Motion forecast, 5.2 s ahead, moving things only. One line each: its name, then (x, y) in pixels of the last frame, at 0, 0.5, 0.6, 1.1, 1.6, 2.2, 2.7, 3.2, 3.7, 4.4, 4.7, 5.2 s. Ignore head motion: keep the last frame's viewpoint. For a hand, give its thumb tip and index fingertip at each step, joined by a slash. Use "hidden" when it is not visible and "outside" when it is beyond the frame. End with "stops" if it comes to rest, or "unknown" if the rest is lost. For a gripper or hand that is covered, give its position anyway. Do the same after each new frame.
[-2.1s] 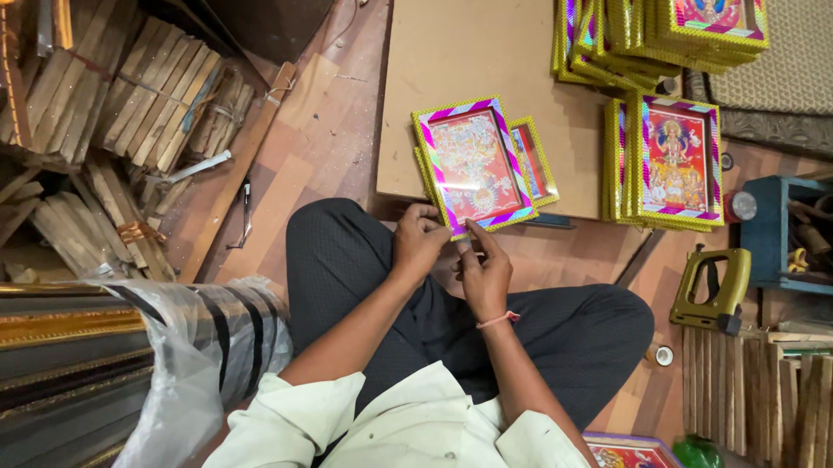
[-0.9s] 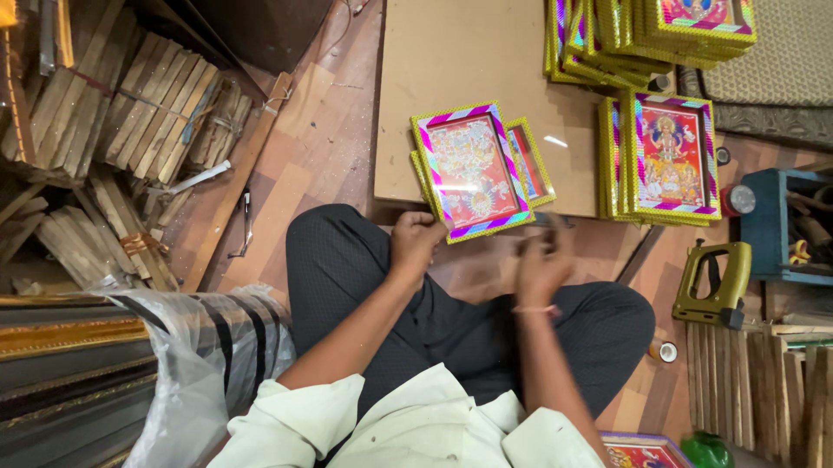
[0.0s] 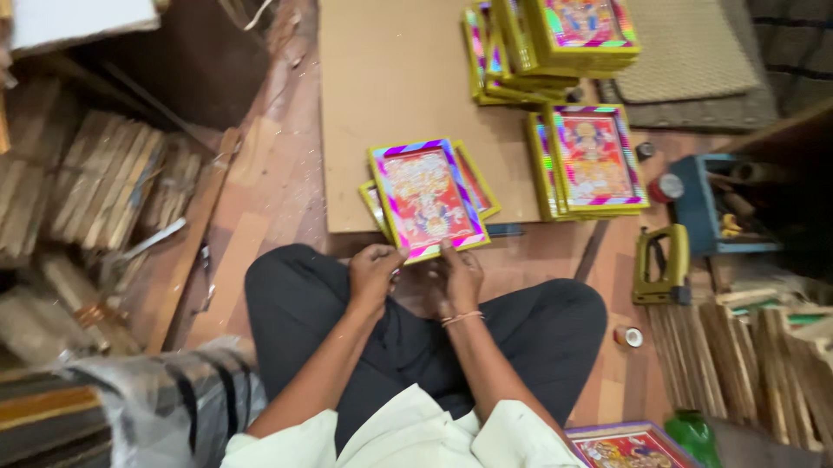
gold frame with red deity picture: (428, 199) (585, 166) (607, 161) (608, 150) stops
gold frame with blue deity picture: (474, 186) (474, 186) (474, 186) (474, 186) (441, 193) (434, 194) stops
roll of pink striped foil tape: hidden (397, 268) (398, 267) (398, 264) (399, 266) (408, 266) (416, 266) (416, 269) (417, 269) (384, 248) stops
left hand: (405, 251)/(400, 255) (400, 244)/(401, 253) (402, 242)/(402, 253) (400, 239)/(394, 238) (403, 239)/(393, 232) (410, 257)/(393, 229) (432, 273)/(419, 226) (433, 278)/(423, 228) (437, 276)/(418, 243) (406, 245)/(388, 260) (403, 244)/(388, 252) (404, 243)/(388, 243)
right hand: (448, 243)/(446, 247) (600, 214)/(600, 205) (626, 196)/(620, 191) (606, 212)/(606, 217) (468, 227)/(489, 192) (474, 230)/(477, 221) (442, 259)/(432, 255) (442, 258)/(435, 259) (442, 260)/(442, 257) (496, 206)/(498, 206) stops

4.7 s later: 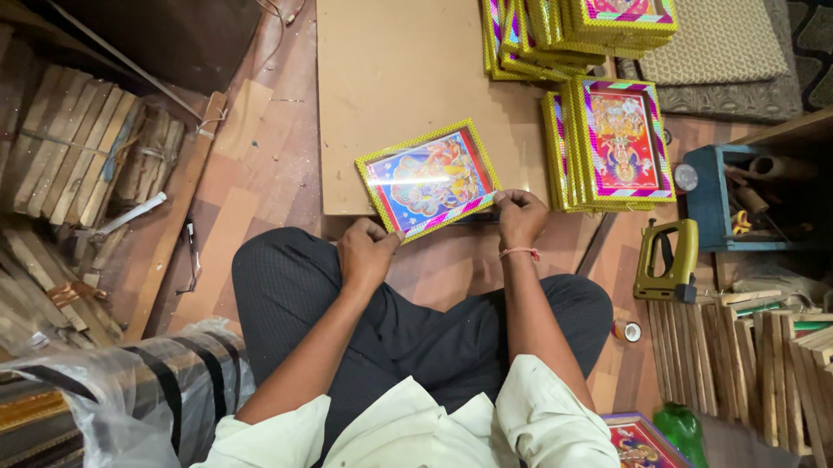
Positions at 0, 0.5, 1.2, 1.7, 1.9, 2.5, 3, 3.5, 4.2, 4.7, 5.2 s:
gold frame with blue deity picture: (429, 181) (429, 181) (428, 181) (430, 182) (430, 180) (428, 184) (431, 184) (433, 183) (432, 183) (419, 180) (400, 182)
roll of pink striped foil tape: (380, 238) (381, 237) (383, 238) hidden hidden hidden hidden hidden (375, 217) (360, 222) (395, 278)
small razor blade: (523, 205) (523, 205) (523, 205) (523, 205) (523, 205) (519, 218) (411, 256) (407, 259) (507, 227) hidden hidden
left hand: (400, 234)/(383, 242) (400, 233)/(383, 232) (399, 235)/(383, 230) (397, 235)/(377, 225) (396, 235)/(377, 226) (395, 235)/(378, 225) (398, 236)/(385, 226) (398, 234)/(390, 226) (369, 201)/(363, 190) (369, 191)/(359, 193) (393, 267)/(385, 246)
right hand: (499, 194)/(501, 195) (500, 194)/(504, 194) (501, 192)/(506, 188) (448, 213)/(494, 201) (402, 239)/(452, 213) (518, 209)/(525, 201) (416, 250)/(416, 224) (412, 250)/(412, 225) (515, 217)/(527, 199) (424, 240)/(436, 227) (467, 210)/(476, 198)

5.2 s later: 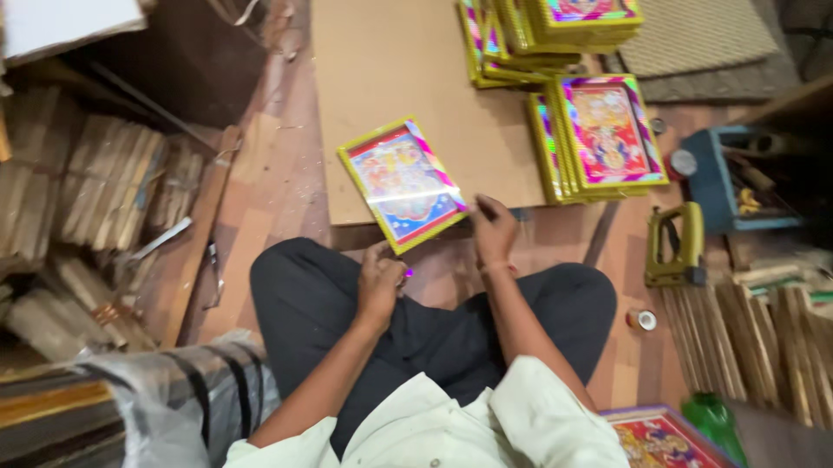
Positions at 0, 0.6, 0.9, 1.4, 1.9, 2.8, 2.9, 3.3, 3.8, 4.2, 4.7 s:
roll of pink striped foil tape: (406, 274) (408, 268) (405, 263) (380, 250) (380, 247) (381, 241) (381, 241) hidden hidden hidden hidden
left hand: (403, 263)/(394, 246) (427, 274)/(400, 226) (422, 266)/(404, 245) (401, 244)/(384, 255) (397, 234)/(381, 242) (396, 235)/(378, 232) (396, 236)/(378, 233) (396, 238)/(379, 233) (395, 239)/(377, 233) (400, 237)/(377, 232) (400, 234)/(383, 229)
right hand: (469, 204)/(476, 193) (430, 261)/(426, 256) (427, 255)/(425, 257) (457, 222)/(455, 220) (464, 202)/(466, 203) (460, 201)/(474, 191) (460, 204)/(465, 194) (460, 203)/(464, 196) (462, 203)/(467, 201) (400, 235)/(451, 217) (530, 194)/(548, 194)

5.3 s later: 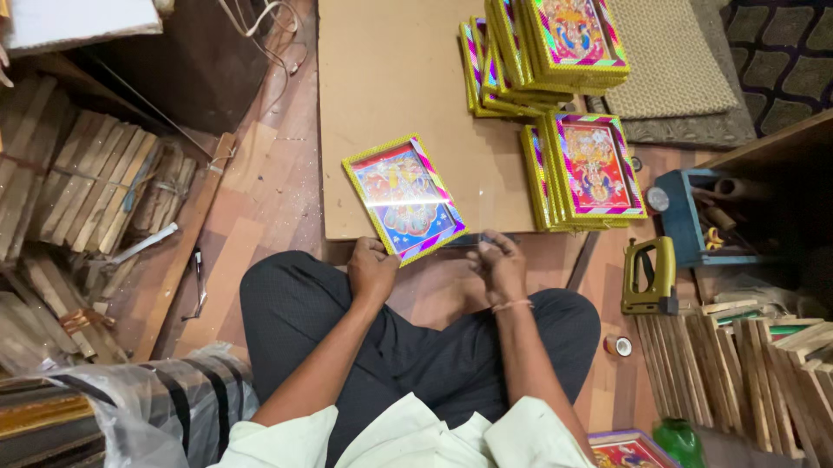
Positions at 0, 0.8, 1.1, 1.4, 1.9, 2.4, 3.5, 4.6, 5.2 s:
roll of pink striped foil tape: hidden hidden hidden (382, 271) (386, 275) (364, 253) (409, 273) (416, 264) (376, 250)
small razor blade: (480, 242) (414, 270) (414, 270) (444, 256) hidden hidden hidden hidden hidden
left hand: (397, 256)/(382, 249) (397, 258)/(388, 251) (397, 256)/(390, 251) (381, 249)/(383, 245) (396, 250)/(398, 254) (359, 229)/(338, 220) (429, 280)/(395, 224) (423, 270)/(411, 275) (396, 243)/(382, 260)
right hand: (484, 245)/(486, 232) (413, 271)/(411, 245) (412, 270)/(411, 246) (444, 255)/(449, 235) (441, 251)/(465, 244) (462, 229)/(466, 220) (435, 269)/(425, 263) (433, 259)/(430, 260) (483, 200)/(483, 204)

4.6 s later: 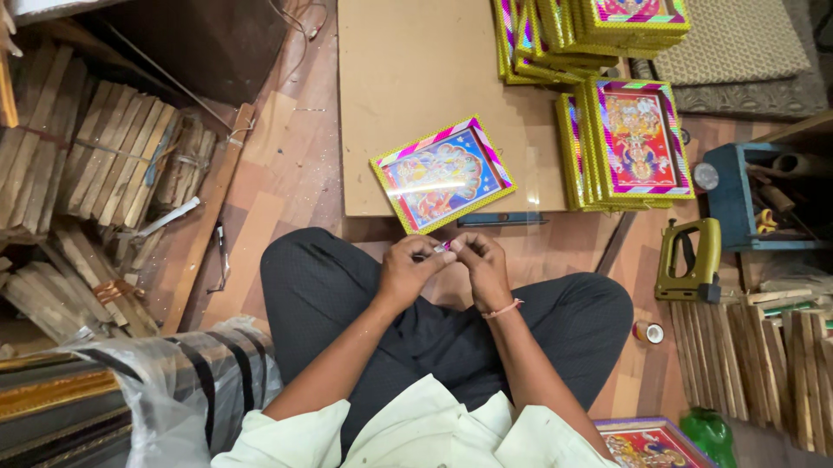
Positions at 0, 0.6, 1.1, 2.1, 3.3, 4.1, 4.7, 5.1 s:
roll of pink striped foil tape: (439, 248) (397, 233) hidden hidden (400, 230) hidden hidden hidden
small razor blade: hidden hidden hidden hidden hidden (532, 201) (436, 237) (430, 239)
left hand: (446, 256)/(434, 260) (418, 226)/(403, 243) (420, 226)/(404, 240) (418, 226)/(402, 234) (415, 226)/(396, 220) (419, 226)/(402, 219) (418, 226)/(406, 219) (416, 225)/(411, 218)
right hand: (457, 243)/(453, 244) (511, 180)/(511, 185) (513, 183)/(513, 184) (508, 181)/(520, 176) (505, 180)/(519, 179) (531, 205)/(550, 205) (437, 235)/(439, 213) (430, 237)/(431, 214)

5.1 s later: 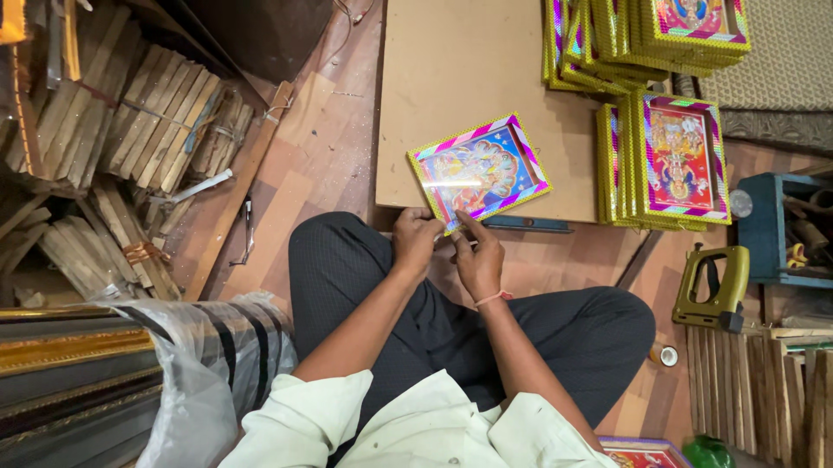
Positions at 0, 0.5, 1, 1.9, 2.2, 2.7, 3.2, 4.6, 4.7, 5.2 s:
gold frame with blue deity picture: (479, 173) (479, 174) (481, 175) (463, 170) stops
roll of pink striped foil tape: hidden (433, 223) (441, 236) (457, 260) (456, 260) (435, 240) (435, 233) stops
small razor blade: (457, 237) (558, 225) (563, 218) (572, 206) stops
left hand: (440, 221)/(436, 214) (431, 199)/(428, 200) (428, 160)/(406, 162) (475, 275)/(457, 214) (477, 273)/(455, 218) (459, 237)/(437, 248) (457, 232)/(441, 231) stops
right hand: (455, 234)/(457, 212) (560, 217)/(573, 204) (467, 232)/(475, 216) (481, 257)/(474, 250) (476, 255)/(473, 253) (520, 213)/(522, 211) (527, 205)/(527, 203) (520, 200)/(526, 196) stops

